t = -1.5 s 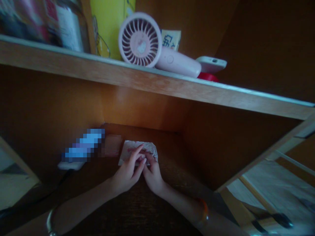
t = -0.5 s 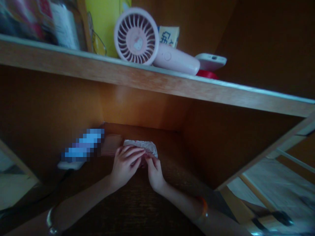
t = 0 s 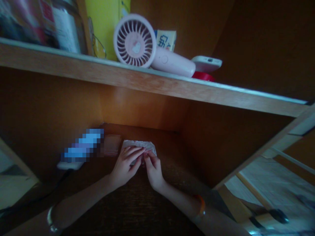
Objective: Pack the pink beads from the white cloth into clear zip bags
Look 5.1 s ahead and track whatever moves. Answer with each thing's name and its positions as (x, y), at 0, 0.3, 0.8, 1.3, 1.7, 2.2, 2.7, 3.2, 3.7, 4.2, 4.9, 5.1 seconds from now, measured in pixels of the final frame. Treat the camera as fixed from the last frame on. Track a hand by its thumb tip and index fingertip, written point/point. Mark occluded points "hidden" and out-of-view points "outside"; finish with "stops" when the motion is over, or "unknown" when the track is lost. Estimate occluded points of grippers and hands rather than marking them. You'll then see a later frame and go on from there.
clear zip bag: (144, 158) (143, 158) (142, 156) (142, 154) (145, 150) (144, 151) (145, 152) (146, 151) (150, 148) stops
left hand: (140, 157)/(147, 150) (139, 156)/(145, 151) (138, 155)/(140, 156) (136, 152)/(137, 151) (135, 156)/(142, 156) (136, 154)/(139, 154) (136, 156)/(142, 153) (132, 147)/(135, 145) unknown
right hand: (145, 153)/(141, 157) (145, 153)/(141, 158) (143, 156)/(139, 160) (139, 161)/(139, 164) (139, 161)/(139, 162) (142, 159)/(140, 144) (141, 158)/(140, 146) (145, 154)/(148, 145) (146, 149)/(155, 138) (145, 151)/(153, 142) stops

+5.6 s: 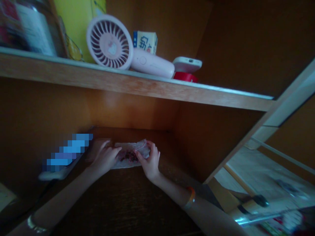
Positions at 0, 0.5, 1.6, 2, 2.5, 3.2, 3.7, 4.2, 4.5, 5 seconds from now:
clear zip bag: (143, 149) (143, 150) (138, 152) (138, 152) (139, 152) (141, 150) (150, 146) stops
left hand: (118, 154)/(123, 152) (120, 152)/(121, 153) (122, 152)/(124, 148) (122, 153)/(125, 150) (123, 153)/(127, 150) (123, 152)/(125, 149) (125, 154)/(128, 154) (125, 154)/(131, 153) (121, 153)/(126, 152) (117, 154)/(122, 152)
right hand: (138, 151)/(145, 142) (137, 151)/(145, 143) (133, 156)/(138, 146) (133, 155)/(139, 145) (134, 155)/(139, 146) (136, 153)/(142, 144) (149, 144)/(152, 139) (151, 142)/(149, 140) stops

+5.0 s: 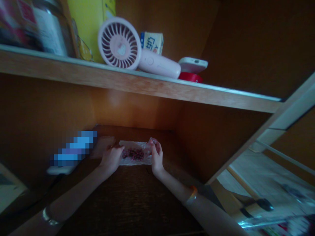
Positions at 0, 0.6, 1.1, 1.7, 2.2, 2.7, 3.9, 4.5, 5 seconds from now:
clear zip bag: (152, 146) (140, 152) stops
left hand: (120, 152)/(125, 151) (132, 150)/(136, 146) (123, 146)/(123, 148) (124, 147)/(126, 148) (129, 146)/(132, 140) (126, 151)/(129, 149) (126, 151)/(129, 150) stops
right hand: (152, 141)/(151, 140) (134, 158)/(139, 144) (137, 152)/(143, 141) (137, 152)/(143, 142) (135, 156)/(140, 144) (136, 154)/(142, 143) stops

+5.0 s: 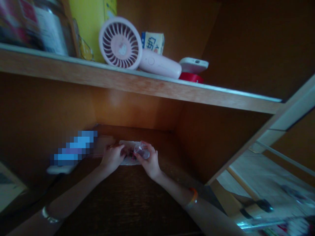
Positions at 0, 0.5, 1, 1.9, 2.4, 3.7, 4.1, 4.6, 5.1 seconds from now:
clear zip bag: (142, 151) (142, 151) (142, 151) (141, 152) (141, 152) (138, 152) (139, 152) (141, 152) (135, 154)
left hand: (125, 152)/(127, 151) (121, 150)/(124, 145) (121, 150)/(123, 146) (126, 149)/(128, 148) (133, 149)/(135, 137) (127, 147)/(126, 148) (133, 148)/(134, 147) (133, 149)/(135, 148) (135, 149)/(132, 142)
right hand: (136, 154)/(141, 143) (136, 153)/(141, 143) (136, 154)/(141, 143) (135, 155)/(140, 143) (135, 157)/(139, 144) (135, 157)/(138, 146) (135, 157)/(138, 145) (136, 154)/(144, 140) (142, 150)/(144, 140)

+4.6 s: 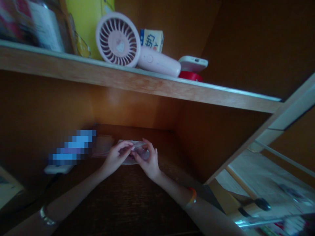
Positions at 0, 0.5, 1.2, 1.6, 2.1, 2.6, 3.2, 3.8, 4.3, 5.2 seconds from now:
clear zip bag: (140, 151) (134, 154) (136, 157) (138, 154) (136, 156) (132, 154) (130, 155) (130, 155) (132, 157) (134, 159)
left hand: (132, 148)/(134, 147) (134, 148)/(131, 141) (139, 161)/(139, 161) (138, 153)/(138, 157) (135, 150)/(136, 151) (132, 145)/(130, 146) (131, 144)/(129, 146) (130, 145)/(129, 146) (132, 148)/(132, 149) (134, 149)/(134, 152)
right hand: (135, 153)/(143, 140) (141, 149)/(143, 140) (145, 147)/(146, 141) (149, 144)/(148, 140) (145, 145)/(146, 141) (139, 148)/(139, 149) (142, 145)/(142, 149) (139, 148)/(139, 150) stops

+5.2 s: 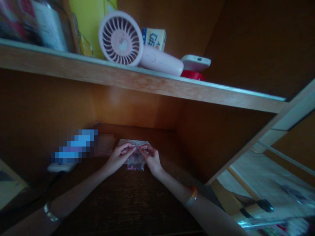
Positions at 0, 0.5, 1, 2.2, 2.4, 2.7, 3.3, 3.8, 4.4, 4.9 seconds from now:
clear zip bag: (135, 159) (135, 159) (135, 160) (136, 162) (135, 163) (135, 163) (136, 163) (144, 159) (159, 153) (159, 151)
left hand: (135, 149)/(135, 151) (135, 149)/(136, 150) (136, 150)/(136, 151) (136, 150)/(139, 151) (136, 151)/(139, 152) (137, 150)/(139, 152) (137, 150)/(139, 153) (140, 155)/(141, 147) (150, 175)/(156, 159) (149, 176)/(155, 168)
right hand: (140, 148)/(139, 149) (140, 148)/(139, 150) (138, 149)/(137, 150) (137, 152)/(138, 155) (137, 152)/(138, 157) (138, 151)/(143, 159) (138, 151)/(148, 161) (143, 150)/(149, 149) (158, 146)/(155, 144) (158, 146)/(155, 140)

